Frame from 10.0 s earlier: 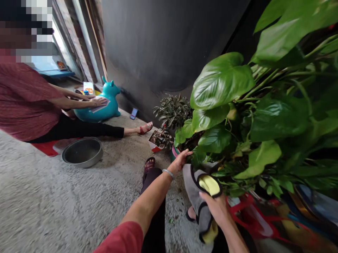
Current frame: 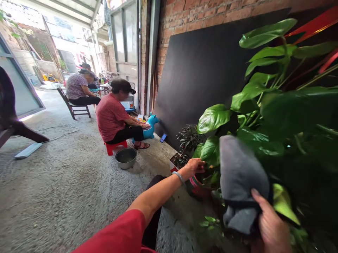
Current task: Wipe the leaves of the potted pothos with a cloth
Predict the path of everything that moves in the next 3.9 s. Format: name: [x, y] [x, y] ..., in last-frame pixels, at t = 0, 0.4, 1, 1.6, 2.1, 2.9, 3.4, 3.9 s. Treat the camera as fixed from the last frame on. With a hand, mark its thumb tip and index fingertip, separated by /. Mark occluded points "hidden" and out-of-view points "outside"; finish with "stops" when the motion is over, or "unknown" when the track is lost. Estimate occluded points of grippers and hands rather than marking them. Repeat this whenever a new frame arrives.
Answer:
grey and yellow cloth: [246, 184] [222, 209] hidden hidden [234, 211] [224, 236] [272, 207] [309, 241]
left hand: [208, 163]/[201, 163] [206, 165]/[202, 165] [197, 167]/[196, 166] [217, 177]/[216, 175] [219, 191]/[220, 186] [230, 238]/[221, 227] [264, 219]/[267, 195] [280, 234]/[296, 221]
right hand: [248, 190]/[249, 189] [228, 207]/[229, 207] unknown

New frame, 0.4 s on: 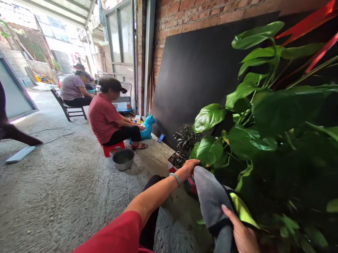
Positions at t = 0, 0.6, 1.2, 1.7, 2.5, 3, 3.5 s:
grey and yellow cloth: [219, 205] hidden hidden [230, 207] [221, 232] [265, 201] [299, 232]
left hand: [203, 163]/[199, 163] [194, 166]/[193, 164] [214, 174]/[213, 173] [216, 189]/[217, 183] [227, 233]/[218, 223] [258, 213]/[260, 189] [273, 226]/[287, 213]

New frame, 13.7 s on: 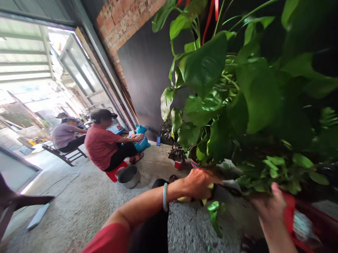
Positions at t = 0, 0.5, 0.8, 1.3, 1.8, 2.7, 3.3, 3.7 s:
grey and yellow cloth: [212, 188] [208, 206] [219, 180] [204, 146] [212, 149] [214, 177] [215, 133] [201, 204]
left hand: [208, 188]/[222, 183] [199, 204]/[215, 202] [207, 188]/[221, 179] [193, 157]/[202, 149] [202, 159]/[210, 149] [204, 182]/[215, 172] [199, 150]/[212, 138] [187, 204]/[202, 202]
right hand: [271, 181]/[263, 175] [267, 182]/[258, 173] [261, 180]/[254, 174] [245, 179]/[246, 174] [246, 178]/[244, 173] unknown

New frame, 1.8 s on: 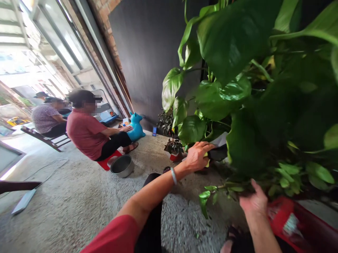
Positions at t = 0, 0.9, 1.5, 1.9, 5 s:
grey and yellow cloth: [218, 148] [220, 181] [233, 134] [202, 209] outside
left hand: [206, 158]/[216, 148] [207, 185]/[221, 175] [209, 152]/[228, 139] [187, 208]/[203, 206] [312, 148]/[332, 143]

